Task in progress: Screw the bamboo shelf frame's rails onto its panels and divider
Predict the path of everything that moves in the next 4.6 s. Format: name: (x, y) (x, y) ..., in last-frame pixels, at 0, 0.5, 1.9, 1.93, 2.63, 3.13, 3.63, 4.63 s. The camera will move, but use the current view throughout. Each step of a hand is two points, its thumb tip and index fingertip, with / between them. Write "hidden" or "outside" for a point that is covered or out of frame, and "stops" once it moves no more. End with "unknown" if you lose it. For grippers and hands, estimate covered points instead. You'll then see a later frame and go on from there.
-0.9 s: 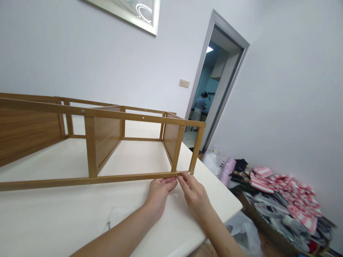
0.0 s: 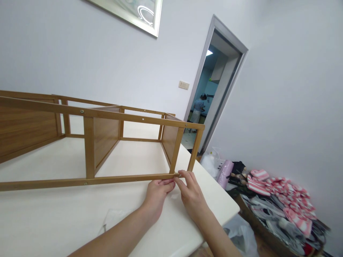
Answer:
bamboo shelf frame: (106, 142) (105, 142) (105, 142) (105, 142) (107, 140) (109, 139) (111, 136) (122, 138)
small metal hex key: (177, 176) (177, 179) (178, 180) (178, 180) (177, 174) (140, 176) (142, 172) (154, 167)
left hand: (178, 182)/(174, 176) (177, 183)/(174, 177) (175, 185)/(174, 178) (175, 185)/(174, 178) (175, 186)/(174, 177) (165, 166)/(169, 168) (167, 172)/(168, 171) (92, 177)/(90, 177)
right hand: (183, 183)/(173, 179) (182, 181)/(177, 173) (180, 179)/(178, 175) (181, 179)/(178, 175) (181, 179)/(175, 174) (143, 175)/(141, 177) (146, 169)/(145, 172) (157, 164)/(156, 168)

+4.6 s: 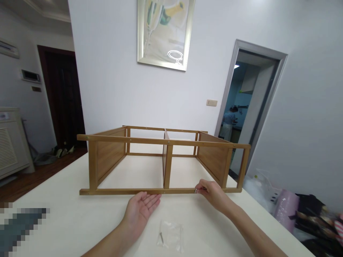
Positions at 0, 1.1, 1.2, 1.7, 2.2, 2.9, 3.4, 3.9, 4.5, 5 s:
small metal hex key: (196, 191) (172, 197) (172, 197) (172, 196) (177, 191) (174, 192) (175, 191) (178, 189) (175, 194) (176, 196)
left hand: (148, 193)/(147, 193) (163, 199)/(155, 198) (163, 199)/(156, 198) (163, 200)/(156, 200) (165, 199)/(158, 199) (165, 197)/(159, 197) (165, 198)/(158, 198) (165, 200)/(158, 200) (161, 199)/(157, 200) (161, 199)/(160, 199)
right hand: (199, 188)/(198, 192) (181, 197)/(173, 198) (181, 197)/(173, 198) (180, 196)/(173, 196) (176, 201)/(171, 197) (179, 202)/(170, 195) (179, 202)/(171, 195) (180, 199)/(172, 194) (178, 195)/(176, 190) (179, 196)/(181, 201)

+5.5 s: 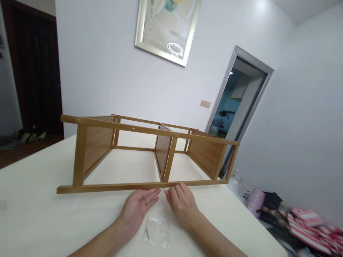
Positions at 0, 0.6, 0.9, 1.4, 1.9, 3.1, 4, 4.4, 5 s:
small metal hex key: (165, 189) (166, 188) (166, 188) (168, 179) (169, 180) (177, 176) (104, 203) (99, 205) (100, 203)
left hand: (149, 192)/(150, 191) (150, 192)/(152, 189) (151, 191)/(154, 189) (152, 193)/(148, 192) (144, 194)/(147, 191) (87, 192)/(88, 194) (93, 198)/(101, 194) (98, 206)/(107, 196) (106, 203)/(105, 199)
right hand: (167, 191)/(170, 198) (169, 191)/(167, 193) (171, 190)/(167, 191) (171, 180)/(170, 182) (171, 180)/(171, 184) (177, 177)/(178, 179) (113, 199)/(106, 201) (106, 203)/(97, 206) (108, 203)/(100, 206)

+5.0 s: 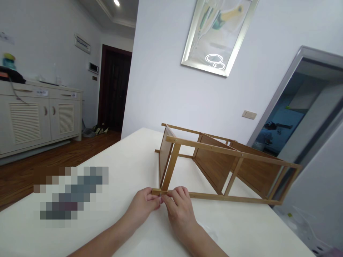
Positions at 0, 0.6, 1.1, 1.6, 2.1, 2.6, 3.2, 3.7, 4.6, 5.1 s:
bamboo shelf frame: (216, 164) (215, 165) (216, 165) (216, 165) (218, 166) (220, 166) (217, 166) (212, 164) (206, 163) (206, 163)
small metal hex key: (162, 196) (164, 197) (161, 198) (161, 198) (160, 197) (160, 197) (154, 199) (213, 186) (204, 177) (213, 233)
left hand: (165, 198)/(162, 194) (165, 198)/(161, 193) (163, 197)/(160, 193) (163, 196)/(160, 193) (163, 195)/(161, 190) (162, 195)/(161, 190) (158, 188)/(157, 187) (148, 181)/(144, 180) (137, 173)/(136, 173) (181, 223)/(185, 215)
right hand: (167, 198)/(162, 199) (171, 197)/(169, 200) (169, 199)/(167, 203) (167, 199)/(167, 206) (166, 199)/(165, 203) (166, 200)/(164, 202) (164, 204)/(160, 205) (220, 188)/(219, 190) (211, 180)/(210, 183) (232, 246)/(223, 236)

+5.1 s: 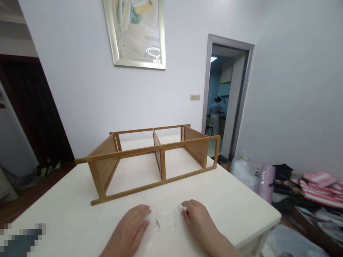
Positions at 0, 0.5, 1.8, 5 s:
bamboo shelf frame: (159, 155) (159, 155) (160, 155) (156, 143)
small metal hex key: (182, 206) (171, 213) (168, 215) hidden
left hand: (143, 220)/(147, 210) (151, 235)/(156, 225) (104, 198)/(100, 199) (79, 124)/(81, 124)
right hand: (188, 210)/(182, 206) (175, 217)/(171, 214) (215, 166)/(218, 161) unknown

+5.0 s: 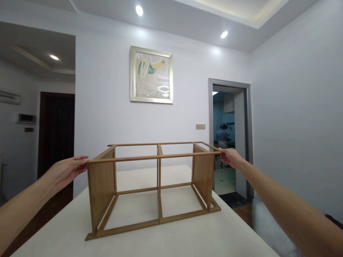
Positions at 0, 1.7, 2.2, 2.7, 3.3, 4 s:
bamboo shelf frame: (159, 180) (159, 183) (160, 194) (160, 183) (159, 174) (159, 179)
left hand: (87, 159)/(89, 158) (120, 231)/(120, 232) unknown

